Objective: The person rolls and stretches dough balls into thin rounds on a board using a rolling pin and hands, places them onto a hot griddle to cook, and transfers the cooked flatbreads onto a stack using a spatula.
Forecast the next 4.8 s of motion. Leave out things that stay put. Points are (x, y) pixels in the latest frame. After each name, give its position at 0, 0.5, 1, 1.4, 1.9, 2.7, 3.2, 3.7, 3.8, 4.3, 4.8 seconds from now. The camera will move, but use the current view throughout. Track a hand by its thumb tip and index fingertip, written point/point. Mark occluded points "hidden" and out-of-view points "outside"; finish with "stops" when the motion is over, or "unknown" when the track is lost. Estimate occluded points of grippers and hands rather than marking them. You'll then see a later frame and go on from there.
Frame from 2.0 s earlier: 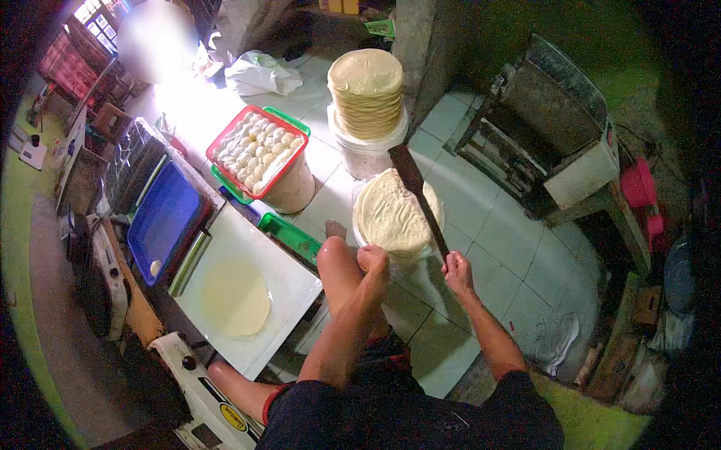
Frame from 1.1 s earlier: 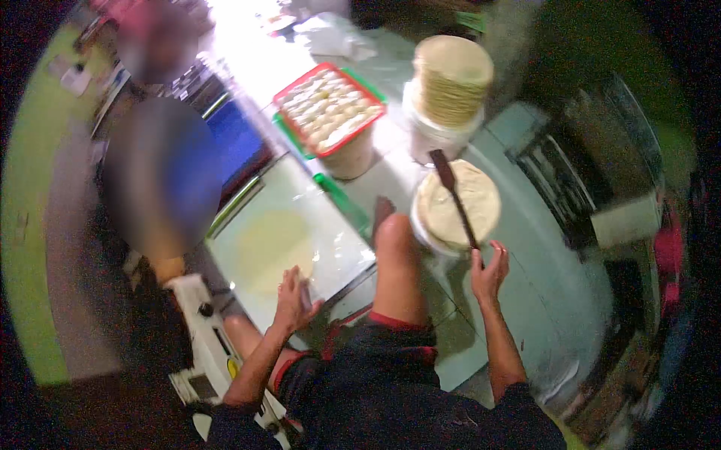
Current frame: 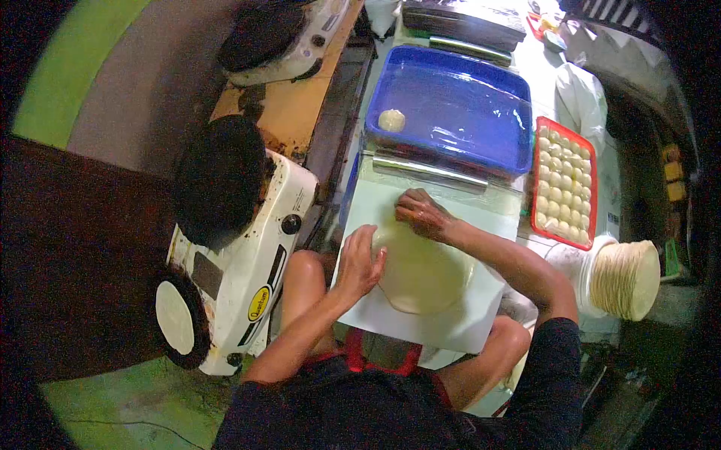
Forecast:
thin dough round: (422, 268) (432, 269) (405, 313) (148, 174) (197, 189) (218, 182) stops
piece of pale dough: (391, 120) (391, 120) (391, 120) (391, 120) (391, 120) (391, 120) (391, 120) (388, 120) (389, 119) (419, 260) (421, 259)
smooth clear plastic sheet: (444, 157) (444, 157) (444, 157) (444, 157) (444, 157) (444, 157) (446, 174) (407, 221) (408, 222) (425, 187) (418, 269)
left hand: (382, 249)/(375, 229) (399, 251)/(397, 252) (381, 303)/(389, 315) (133, 185)/(140, 179) (195, 212)/(195, 193) (263, 225)/(268, 205) (366, 169)/(346, 164) (359, 187)/(337, 148) (372, 181)/(361, 149) (376, 171)/(381, 169) (348, 291)/(355, 288)
right hand: (404, 218)/(395, 213) (430, 236)/(418, 229) (411, 316)/(371, 278) (149, 172)/(142, 135) (204, 196)/(203, 176) (479, 145)/(485, 136) (535, 202)/(546, 190) (383, 126)/(396, 123) (381, 125)/(389, 115) (414, 261)/(425, 229) (445, 261)/(471, 235)

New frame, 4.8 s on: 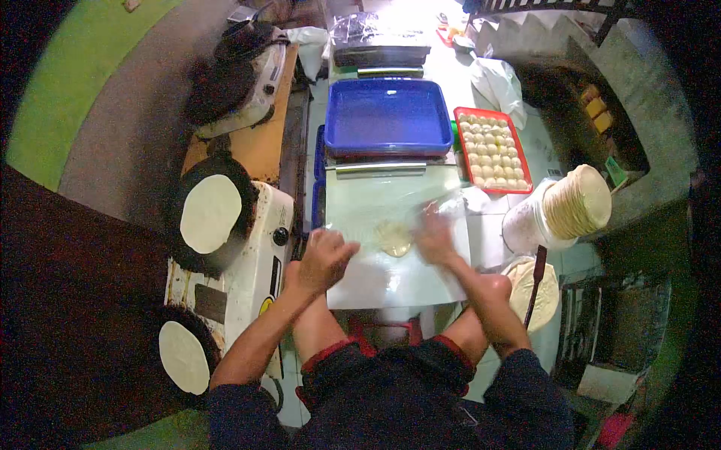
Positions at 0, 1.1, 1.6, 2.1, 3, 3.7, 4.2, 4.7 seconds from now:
long dark wooden spatula: (535, 287) (535, 287) (535, 287) (535, 287) (535, 287) (535, 287) (534, 296) (227, 357)
steel rolling pin: (381, 169) (392, 221) (397, 230) (400, 224) (405, 234) (394, 178) (395, 172) (395, 172)
left hand: (348, 254)/(353, 249) (382, 304)/(389, 299) (383, 305)/(388, 300) (387, 309)/(391, 296) (383, 307)/(389, 296) (406, 230)/(397, 203) (413, 256)/(405, 227) (309, 325)/(307, 312)
right hand: (413, 228)/(426, 204) (378, 232)/(377, 212) (386, 236)/(382, 219) (392, 219)/(391, 217) (395, 250)/(393, 243) (426, 192)/(437, 166) (521, 336)/(538, 328) (296, 359)/(275, 355)

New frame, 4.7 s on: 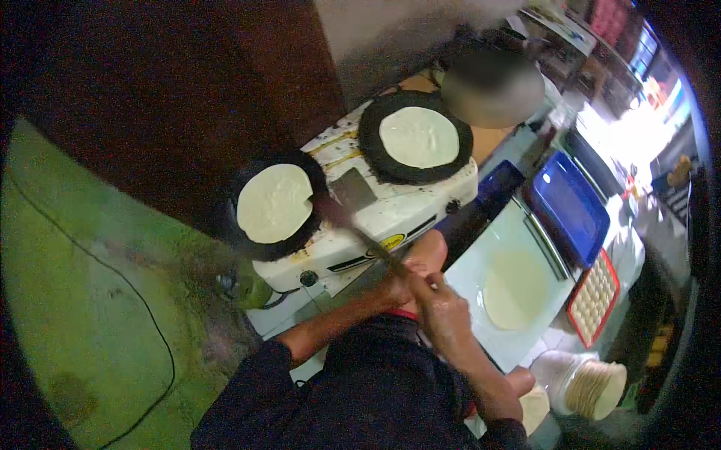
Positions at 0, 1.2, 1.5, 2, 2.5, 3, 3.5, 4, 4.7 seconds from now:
long dark wooden spatula: (370, 244) (356, 243) (347, 248) (387, 236) (535, 442) (506, 438) (522, 433) (528, 420) (528, 420)
thin round flatbread: (275, 202) (268, 206) (271, 211) (364, 207) (550, 436) (521, 416) stops
smooth clear plastic sheet: (509, 281) (509, 281) (509, 281) (509, 281) (509, 281) (509, 281) (509, 281) (509, 281) (583, 227)
left hand: (421, 283)/(427, 274) (287, 205)/(282, 185) (284, 194)/(263, 190) (301, 155)/(278, 135) (544, 405)/(541, 405) (516, 403)/(511, 398) (505, 431)/(526, 426) (474, 310)/(487, 304) (581, 236)/(590, 229)
right hand: (426, 300)/(415, 281) (418, 281)/(405, 264) (374, 271)/(381, 264) (425, 299)/(426, 279) outside outside outside (495, 420)/(497, 420) (546, 269)/(544, 271)

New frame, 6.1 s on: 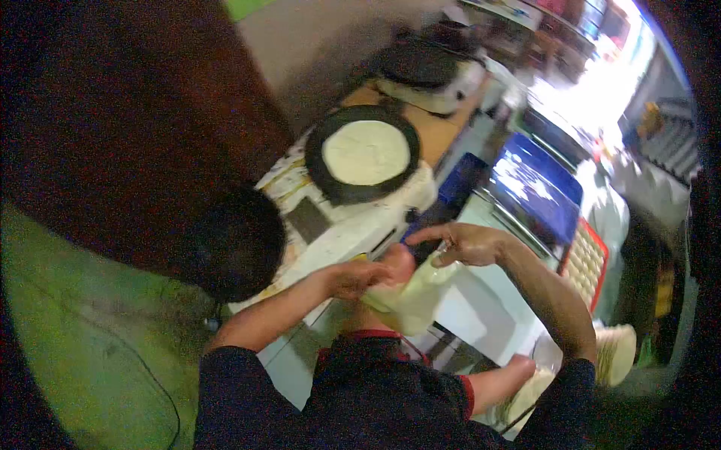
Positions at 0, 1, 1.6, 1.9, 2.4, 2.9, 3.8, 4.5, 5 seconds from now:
piece of pale dough: (411, 296) (239, 246) (244, 239) stops
smooth clear plastic sheet: (532, 211) (532, 211) (532, 211) (532, 211) (507, 244) (488, 262) stops
crinkled clear plastic cover: (584, 265) (584, 265) (584, 265) (584, 265) (581, 274) (598, 265) (551, 192) stops
left hand: (391, 273)/(396, 280) (235, 241)/(224, 227) (284, 254)/(290, 247) (479, 185)/(463, 174) (490, 219)/(475, 206) (491, 235)/(501, 213) (486, 265)/(491, 252) (572, 255)/(567, 251) (590, 240)/(586, 238)
right hand: (433, 268)/(408, 241) (238, 248)/(236, 228) (390, 251)/(384, 244) (564, 282)/(563, 283) (593, 313)/(592, 316) (621, 271)/(621, 276) (534, 189)/(532, 190) (603, 282)/(603, 285) (615, 288)/(611, 289)

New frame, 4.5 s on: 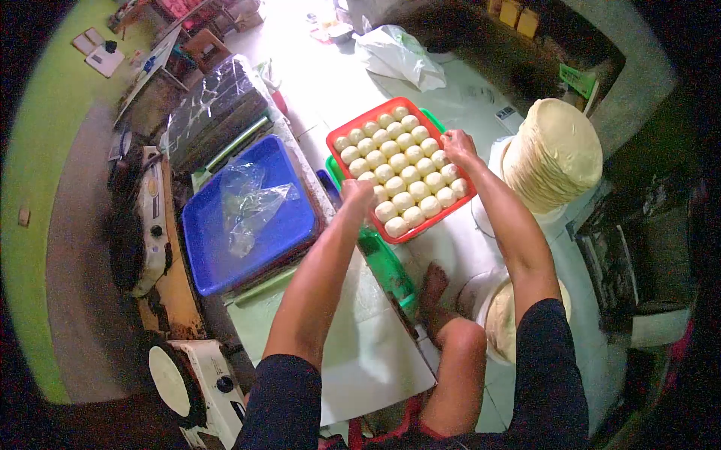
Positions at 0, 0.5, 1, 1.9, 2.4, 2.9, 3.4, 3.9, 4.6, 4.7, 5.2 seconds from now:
red tray of dough balls: (401, 169) (401, 164) (250, 206) (236, 224) stops
piece of pale dough: hidden hidden hidden hidden hidden hidden (294, 229) (298, 385) (285, 393) stops
smooth clear plastic sheet: (332, 309) (332, 309) (332, 309) (332, 309) (332, 309) (332, 309) (332, 309) (329, 310) (285, 288) (284, 289) (279, 295)
left hand: (368, 182)/(361, 185) (340, 170)/(340, 168) (214, 165)/(214, 159) (213, 354)/(214, 345) (253, 351)/(246, 339) (243, 318)/(226, 306) (253, 320)/(240, 304) (306, 356)/(302, 337) (222, 334)/(215, 328) stops
right hand: (438, 137)/(444, 135) (453, 134)/(452, 138) (253, 254)/(258, 250) (207, 219)/(224, 184) (230, 211)/(242, 175) (240, 238)/(243, 202) (294, 241)/(314, 225) (304, 381)/(302, 360) (297, 391)/(290, 375) stops

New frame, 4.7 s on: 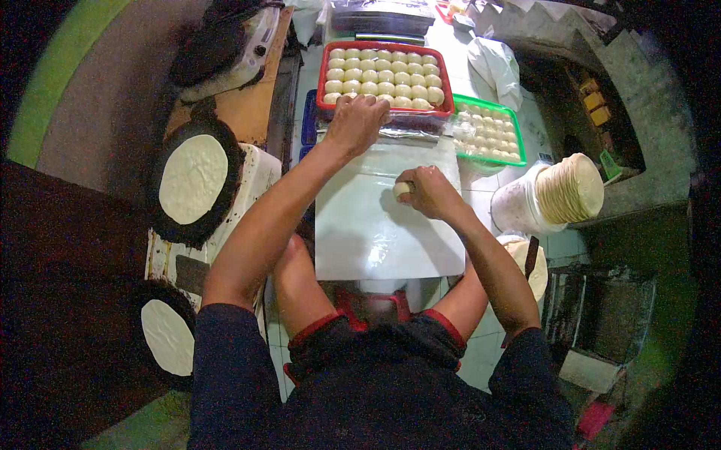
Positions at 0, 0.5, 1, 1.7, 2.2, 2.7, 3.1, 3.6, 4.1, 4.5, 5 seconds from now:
steel rolling pin: (400, 134) (400, 134) (400, 134) (400, 134) (388, 146) (386, 212) (392, 195) (399, 197) (396, 194) (387, 191) (400, 202)
piece of pale dough: (403, 190) (398, 192) (387, 209) (396, 204) stops
smooth clear plastic sheet: (408, 135) (408, 135) (404, 140) (391, 179) (391, 208) stops
left hand: (389, 118)/(383, 111) (387, 119)/(378, 114) (380, 126)/(379, 122) (353, 202)/(354, 199) (374, 275)/(376, 269) stops
right hand: (402, 200)/(401, 186) (396, 201)/(395, 189) (382, 205)/(391, 173) (400, 214)/(398, 197) (370, 158)/(365, 130) (369, 220)/(363, 200) (371, 205)/(370, 183) (382, 200)/(382, 183) (385, 181)/(387, 183) (373, 184)/(380, 151) (378, 218)/(364, 200)

